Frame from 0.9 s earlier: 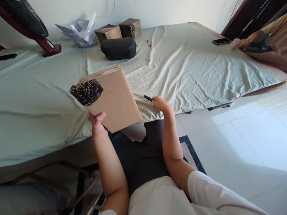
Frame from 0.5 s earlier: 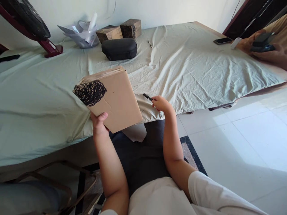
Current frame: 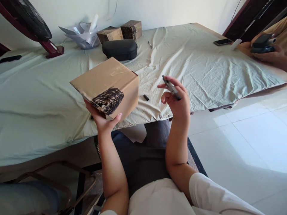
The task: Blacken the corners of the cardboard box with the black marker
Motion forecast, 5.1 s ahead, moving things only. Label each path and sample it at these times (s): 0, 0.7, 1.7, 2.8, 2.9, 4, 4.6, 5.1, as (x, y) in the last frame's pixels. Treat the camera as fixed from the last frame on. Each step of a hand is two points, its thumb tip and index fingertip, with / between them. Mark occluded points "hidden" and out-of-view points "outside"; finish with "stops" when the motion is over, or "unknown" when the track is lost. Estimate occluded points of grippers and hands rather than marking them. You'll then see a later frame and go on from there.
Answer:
cardboard box with blackened corner: (107, 90) (108, 91) (113, 92) (121, 95) (120, 95) (123, 92) (123, 93) (119, 91)
black marker: (172, 88) (156, 112) (154, 111) (131, 62) (130, 62) (135, 60) (143, 75) (151, 61)
left hand: (123, 115)/(90, 95) (125, 114)/(91, 89) (128, 116)/(104, 88) (134, 105)/(106, 86) (134, 105)/(105, 86) (136, 106)/(109, 87) (137, 107)/(110, 88) (131, 108)/(103, 89)
right hand: (166, 83)/(163, 80) (139, 103)/(134, 104) (132, 103)/(139, 106) (113, 79)/(118, 81) (112, 81)/(118, 82) (116, 74)/(123, 77) (119, 78)/(128, 80) (123, 65)/(131, 72)

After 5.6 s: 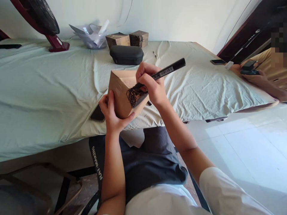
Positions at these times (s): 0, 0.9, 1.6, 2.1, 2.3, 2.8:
cardboard box with blackened corner: (127, 94) (126, 96) (116, 95) stops
black marker: (161, 73) (166, 75) (164, 107) (156, 109) (153, 106) (148, 93)
black marker cap: (149, 103) (149, 103) (149, 103) (149, 103) (148, 101) (144, 89)
left hand: (136, 114)/(112, 91) (133, 116)/(107, 94) (121, 112)/(97, 96) stops
right hand: (134, 75)/(141, 83) (145, 80)/(150, 87) (163, 104)/(159, 101) (157, 111)/(154, 108) (154, 108)/(151, 105) (149, 95)/(148, 94)

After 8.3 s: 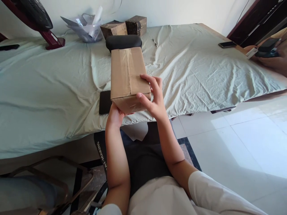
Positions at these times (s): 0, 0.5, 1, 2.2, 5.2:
cardboard box with blackened corner: (129, 79) (129, 79) (120, 81) (131, 67) (123, 89)
right hand: (134, 95)/(139, 75) (138, 93)/(143, 70) (138, 97)/(137, 75) (150, 99)/(149, 73) (138, 105)/(137, 94)

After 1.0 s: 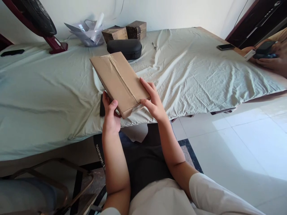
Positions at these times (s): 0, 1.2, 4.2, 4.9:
cardboard box with blackened corner: (120, 84) (131, 71) (123, 91) (113, 96)
right hand: (138, 99)/(137, 78) (149, 101)/(149, 76) (138, 107)/(137, 97) (145, 86)/(143, 85)

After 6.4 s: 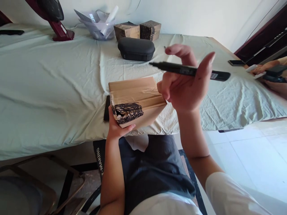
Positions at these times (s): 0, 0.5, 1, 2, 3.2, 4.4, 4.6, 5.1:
cardboard box with blackened corner: (136, 103) (137, 103) (130, 100) (124, 98) (130, 99) (123, 101) (106, 100) (93, 100)
black marker: (189, 70) (180, 92) (174, 120) (166, 128) (181, 102) (155, 115) (167, 105) (145, 109)
left hand: (135, 125)/(116, 104) (137, 125)/(116, 101) (134, 118)/(106, 97) (137, 117)/(109, 97) (138, 120)/(110, 99) (126, 118)/(102, 101) (112, 117)/(92, 102) (100, 118)/(76, 101)
right hand: (201, 42)/(168, 60) (158, 82)/(149, 86) (150, 112)/(146, 114) (139, 110)/(137, 114) (156, 91)/(157, 98) (141, 115)/(141, 108) (157, 102)/(157, 95) (143, 110)/(137, 104)

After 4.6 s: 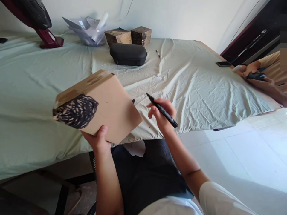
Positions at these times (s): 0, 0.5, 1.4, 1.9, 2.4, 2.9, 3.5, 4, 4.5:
cardboard box with blackened corner: (100, 109) (85, 110) (96, 110) (97, 109) (103, 110) (110, 108) (114, 108) (115, 107) (121, 89)
black marker: (162, 110) (141, 114) (139, 105) (137, 104) (135, 99) (147, 95) (149, 100) (151, 101) (151, 101)
black marker cap: (133, 102) (133, 102) (133, 100) (132, 99) (131, 97) (148, 90) (142, 96) (142, 99) hidden
left hand: (106, 126)/(84, 112) (94, 128)/(67, 113) (102, 127)/(82, 118) (102, 128)/(83, 120) (105, 127)/(86, 114) (114, 126)/(96, 113) (115, 124)/(101, 115) (111, 119)/(103, 108) (116, 118)/(100, 108)
right hand: (152, 108)/(152, 101) (139, 115)/(132, 110) (141, 111)/(137, 109) (138, 109)/(138, 107) (133, 99)/(135, 99) (150, 90)/(143, 94) (139, 96)/(143, 98) (137, 114)/(125, 96) (130, 104)/(137, 83)

